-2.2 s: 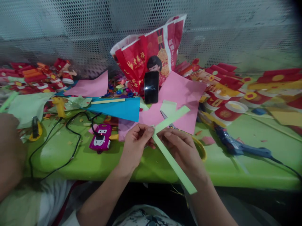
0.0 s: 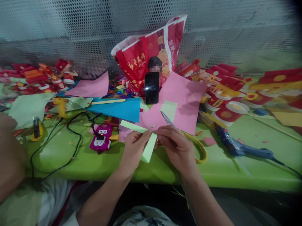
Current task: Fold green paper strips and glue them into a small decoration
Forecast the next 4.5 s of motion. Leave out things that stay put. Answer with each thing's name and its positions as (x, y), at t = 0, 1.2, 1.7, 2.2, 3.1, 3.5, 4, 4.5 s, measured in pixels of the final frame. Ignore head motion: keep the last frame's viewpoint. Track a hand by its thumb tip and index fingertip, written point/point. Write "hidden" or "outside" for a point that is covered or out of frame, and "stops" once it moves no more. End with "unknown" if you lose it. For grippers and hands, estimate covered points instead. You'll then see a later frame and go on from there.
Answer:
light green interfolded paper strips: (151, 135) (153, 133) (153, 132) (150, 131) (153, 131) (152, 131) (153, 131) (159, 137)
left hand: (152, 128)/(155, 139) (157, 130)/(159, 134) (158, 131)/(159, 135) (158, 133)/(158, 135) (159, 133)/(159, 131) (157, 132)/(156, 131) (158, 135)/(160, 131) (158, 132)/(155, 132)
right hand: (160, 135)/(153, 134) (159, 135)/(158, 131) stops

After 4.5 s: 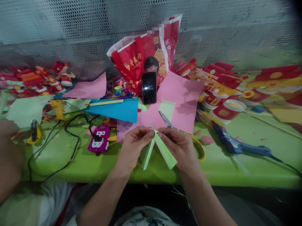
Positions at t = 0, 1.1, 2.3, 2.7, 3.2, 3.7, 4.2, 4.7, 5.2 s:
light green interfolded paper strips: (156, 137) (150, 133) (152, 139) (157, 137) (157, 137) (158, 134) (159, 134) (157, 137) (155, 138)
right hand: (156, 133)/(155, 133) (152, 136)/(153, 131) (154, 135)/(155, 133) (156, 137)/(156, 133) (154, 140)/(153, 133) (154, 136)/(153, 131) stops

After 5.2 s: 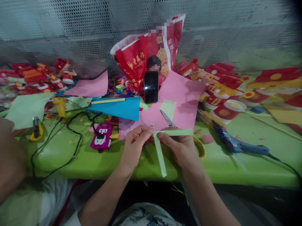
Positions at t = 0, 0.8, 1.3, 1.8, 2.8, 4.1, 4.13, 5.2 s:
light green interfolded paper strips: (158, 136) (159, 133) (162, 134) (159, 130) (160, 130) (149, 129) (149, 129) (159, 132)
left hand: (153, 129)/(156, 134) (157, 133)/(154, 126) (159, 137)/(162, 137) (158, 133)/(151, 133) (163, 136)/(158, 128) (146, 128)/(143, 131) (146, 129)/(143, 130) (157, 139)/(157, 129)
right hand: (157, 133)/(159, 135) (157, 132)/(158, 133) (161, 130)/(161, 130) (159, 132)/(159, 135) (161, 128)/(161, 131) (164, 139)/(162, 125) (166, 138)/(163, 126) (158, 133)/(159, 131)

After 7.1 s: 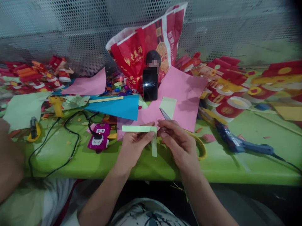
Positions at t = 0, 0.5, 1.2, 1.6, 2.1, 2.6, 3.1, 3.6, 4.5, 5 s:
light green interfolded paper strips: (152, 131) (153, 131) (153, 131) (154, 132) (157, 137) (155, 133) (156, 132) (156, 131) (157, 130) (158, 132)
left hand: (156, 132)/(154, 123) (159, 135)/(155, 123) (156, 133)/(155, 131) (153, 131)/(154, 128) (155, 131)/(153, 130) (150, 126)/(147, 124) (151, 126)/(150, 124) (151, 127)/(151, 127) (155, 130)/(154, 126) (158, 132)/(157, 130)
right hand: (161, 132)/(157, 123) (158, 130)/(158, 128) (158, 131)/(156, 128) (158, 130)/(157, 125) (156, 134)/(157, 125) (154, 133)/(154, 135) (151, 133)/(153, 137) (155, 132)/(157, 135) (157, 130)/(158, 130) (158, 131)/(158, 133)

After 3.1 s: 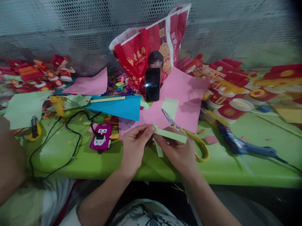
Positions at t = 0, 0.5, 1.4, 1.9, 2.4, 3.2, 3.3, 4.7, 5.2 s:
light green interfolded paper strips: (159, 132) (159, 132) (161, 130) (162, 133) (165, 135) (161, 136) (161, 135) (156, 129) (157, 129)
left hand: (154, 126)/(153, 125) (155, 127)/(154, 127) (158, 131)/(157, 127) (162, 133)/(161, 131) (166, 135)/(162, 133) (159, 130)/(157, 135) (160, 130)/(157, 134) (158, 127)/(155, 127) (159, 127)/(155, 128)
right hand: (154, 134)/(156, 138) (158, 133)/(160, 136) (161, 131)/(161, 131) (161, 132)/(162, 134) unknown

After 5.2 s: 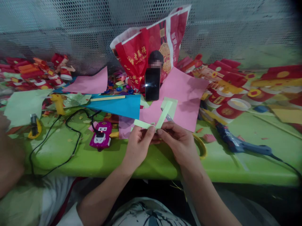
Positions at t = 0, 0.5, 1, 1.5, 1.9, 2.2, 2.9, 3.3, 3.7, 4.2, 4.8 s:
light green interfolded paper strips: (157, 127) (157, 127) (157, 127) (155, 128) (152, 132) (153, 132) (153, 129) (154, 128) (155, 128) (155, 135) (158, 135)
left hand: (159, 125)/(154, 126) (159, 127)/(158, 125) (158, 127)/(158, 130) (157, 127)/(157, 130) (157, 125)/(157, 130) (154, 125)/(156, 129) (160, 128)/(162, 127) (162, 131)/(163, 129) (159, 131)/(158, 129) (157, 128)/(155, 131) (160, 128)/(157, 132)

